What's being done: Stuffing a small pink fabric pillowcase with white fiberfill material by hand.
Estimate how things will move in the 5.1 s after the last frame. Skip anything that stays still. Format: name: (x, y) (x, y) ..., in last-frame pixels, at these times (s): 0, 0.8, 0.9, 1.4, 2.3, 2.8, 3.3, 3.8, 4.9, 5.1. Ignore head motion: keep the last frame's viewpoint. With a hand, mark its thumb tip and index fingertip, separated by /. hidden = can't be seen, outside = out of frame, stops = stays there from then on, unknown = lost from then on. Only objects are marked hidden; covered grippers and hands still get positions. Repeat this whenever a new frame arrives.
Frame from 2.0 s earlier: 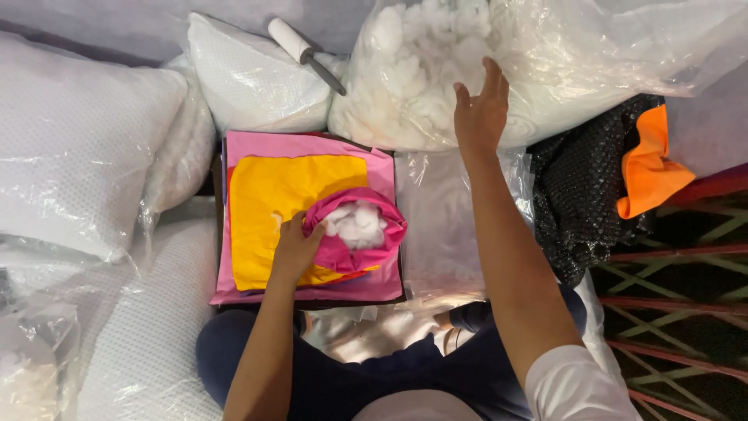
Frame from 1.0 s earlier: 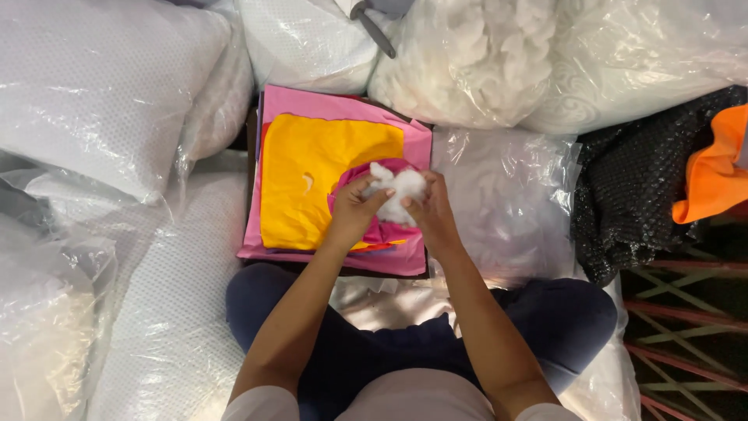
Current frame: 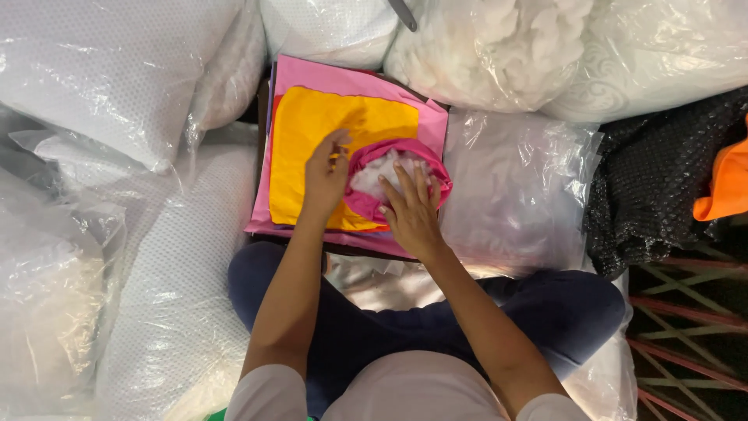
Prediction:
small hot-pink pillowcase: (396, 181) (414, 185) (418, 188) (405, 187) (403, 179) (407, 178) (395, 180) stops
white fiberfill clump: hidden hidden hidden hidden hidden hidden (581, 15) (417, 156) (388, 171) (378, 170)
left hand: (341, 159)/(345, 129) (377, 179)/(387, 165) (375, 187)/(379, 149) (354, 167)/(353, 168) (346, 159)/(346, 161) (349, 151)/(339, 144) (338, 141)/(335, 127) (393, 184)/(379, 120) (362, 168)/(356, 134) (365, 152)/(356, 152)
right hand: (380, 204)/(379, 178) (389, 198)/(397, 169) (388, 199)/(388, 173) (367, 205)/(370, 180) (361, 205)/(366, 177) (519, 52)/(585, 23) (576, 51)/(592, 26) (430, 158)/(445, 150) (379, 198)/(388, 163) (369, 195)/(364, 169)

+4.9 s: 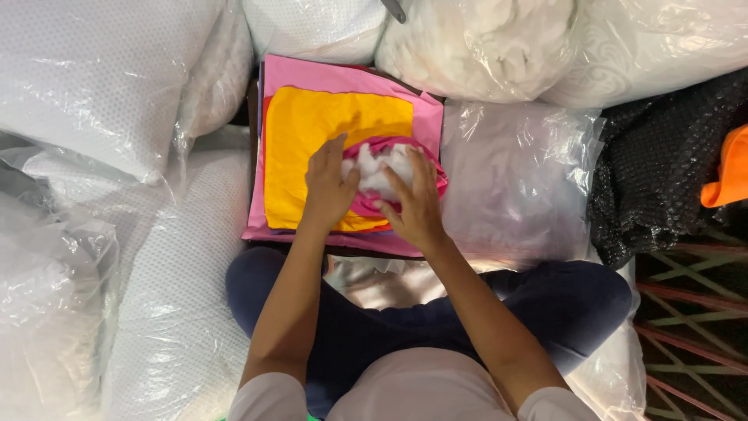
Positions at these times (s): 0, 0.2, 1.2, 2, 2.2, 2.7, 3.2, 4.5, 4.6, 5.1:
small white fiberfill tuft: hidden hidden hidden outside (486, 81) (397, 170) hidden hidden hidden hidden
left hand: (355, 168)/(347, 134) (358, 152)/(348, 151) (344, 156)/(354, 161) (339, 147)/(340, 134) (359, 153)/(352, 126) (369, 166)/(370, 160) (392, 174)/(395, 149) (360, 165)/(337, 167) (353, 165)/(347, 172) (344, 158)/(346, 165)
right hand: (373, 198)/(381, 163) (363, 195)/(358, 169) (376, 202)/(373, 175) (559, 7)/outside (471, 108)/(472, 108) (438, 175)/(425, 185) (444, 178)/(463, 158) (458, 178)/(457, 182) (458, 180)/(456, 184) (410, 198)/(415, 175)

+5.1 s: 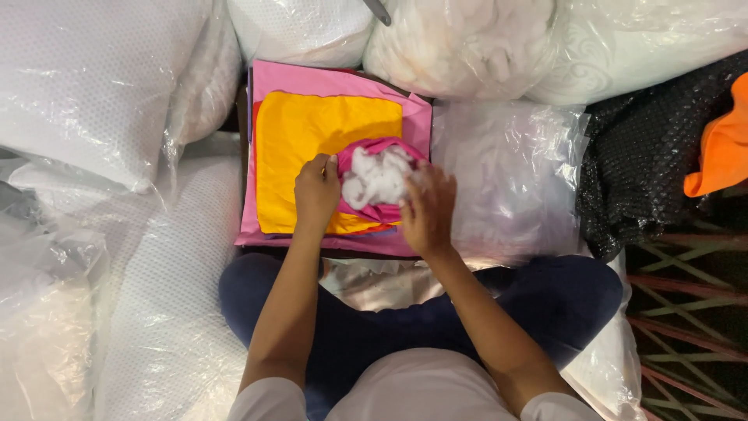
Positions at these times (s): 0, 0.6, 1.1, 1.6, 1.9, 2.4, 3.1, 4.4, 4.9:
large white fiberfill clump: hidden hidden hidden hidden hidden hidden outside (380, 157) (364, 154)
left hand: (334, 159)/(336, 166) (321, 149)/(329, 166) (315, 149)/(322, 161) (345, 154)/(330, 144) (393, 192)/(408, 174) (398, 191)/(407, 166) (377, 168)/(389, 151) (390, 169)/(388, 154) (381, 168)/(373, 158)
right hand: (401, 196)/(405, 174) (350, 205)/(351, 180) (338, 215)/(344, 188) (435, 174)/(438, 173) (431, 175)/(434, 180) (493, 48)/(545, 12) outside (393, 167)/(407, 155) (435, 148)/(434, 146)

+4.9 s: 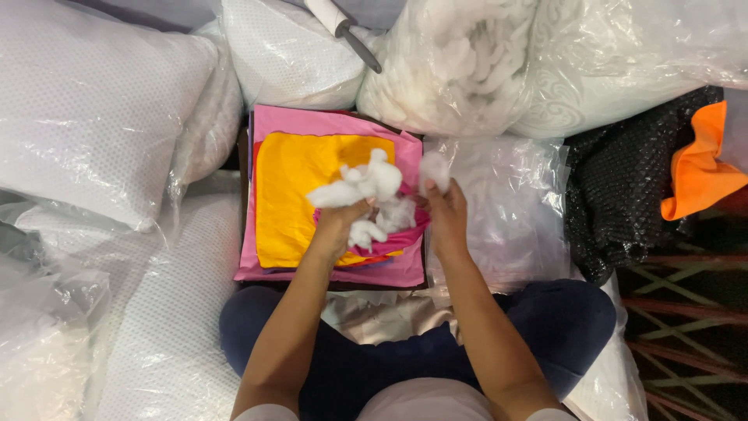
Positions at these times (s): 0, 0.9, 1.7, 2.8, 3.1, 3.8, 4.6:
small hot-pink pillowcase: (376, 219) (376, 219) (379, 209) (373, 208) (373, 208) (373, 208) (363, 202)
large white fiberfill clump: (362, 188) (350, 196) (317, 191) (285, 184) (309, 191) (307, 190) (387, 217)
left hand: (379, 201)/(370, 192) (337, 197)/(318, 179) (334, 202)/(321, 186) (313, 182)/(296, 172) (340, 187)/(327, 183) (330, 186)/(319, 184) (392, 216)/(388, 196)
right hand: (429, 181)/(428, 179) (414, 204)/(420, 198) (351, 224)/(337, 205) (341, 236)/(353, 201) (360, 214)/(359, 210) (397, 203)/(399, 202) (398, 207)/(409, 198)

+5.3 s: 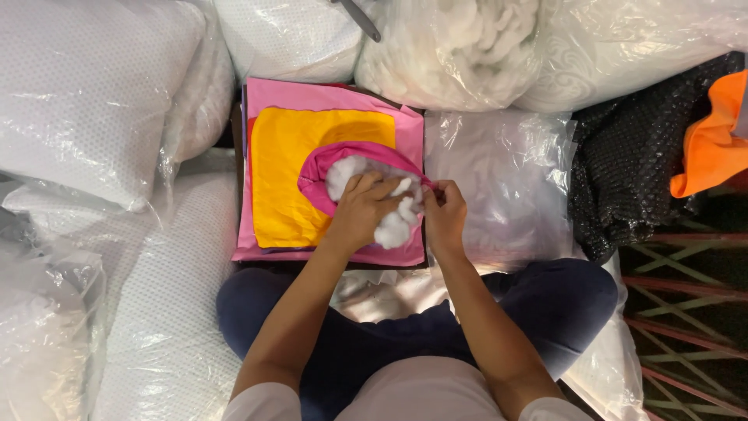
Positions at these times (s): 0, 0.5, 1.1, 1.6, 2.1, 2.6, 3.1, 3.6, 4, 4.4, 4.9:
large white fiberfill clump: (397, 215) (391, 203) (373, 192) (391, 187) (380, 170) (369, 193) (363, 192) (361, 189) (355, 183) hidden hidden
left hand: (407, 215)/(408, 199) (396, 204)/(391, 183) (377, 195)/(373, 176) (366, 193)/(375, 188) (334, 171)/(341, 165) (358, 192)/(368, 154) (325, 180)/(326, 183) (347, 179)/(331, 175) (347, 177)/(335, 163) (323, 164)/(328, 164) (337, 177)/(328, 180)
right hand: (425, 190)/(426, 189) (427, 188)/(429, 189) (391, 215)/(419, 175) (406, 185)/(403, 176) (448, 180)/(460, 155) (363, 210)/(365, 186) (373, 213)/(367, 191) (372, 206)/(367, 180) (365, 198)/(356, 171) (350, 193)/(334, 172) (361, 190)/(360, 189)

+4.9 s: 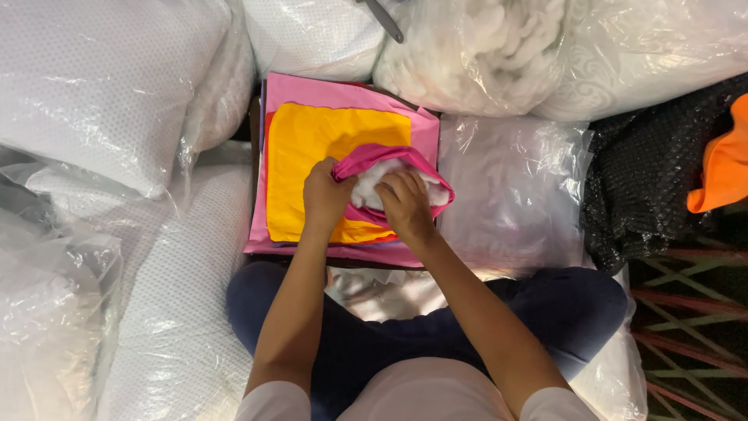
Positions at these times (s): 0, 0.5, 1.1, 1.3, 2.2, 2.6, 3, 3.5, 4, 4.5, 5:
small hot-pink pillowcase: (392, 184) (391, 183) (382, 179) (380, 180) (376, 180) (376, 180) (376, 180) (377, 179) (384, 179) stops
left hand: (355, 174)/(345, 177) (352, 169)/(333, 146) (418, 220)/(420, 184) (417, 215)/(416, 186) (379, 176)/(378, 165) (355, 174)/(365, 167) (345, 170)/(355, 161) (344, 167)/(309, 155) (331, 165)/(340, 168) (321, 151)/(347, 162) (353, 165)/(329, 158)
right hand: (377, 189)/(376, 188) (441, 189)/(446, 187) (443, 177)/(441, 185) (447, 176)/(447, 188) (412, 186)/(417, 175) (418, 170)/(417, 170) (468, 169)/(468, 170) (386, 200)/(393, 176) (367, 204)/(357, 183) (368, 200)/(348, 187) (367, 196)/(352, 180)

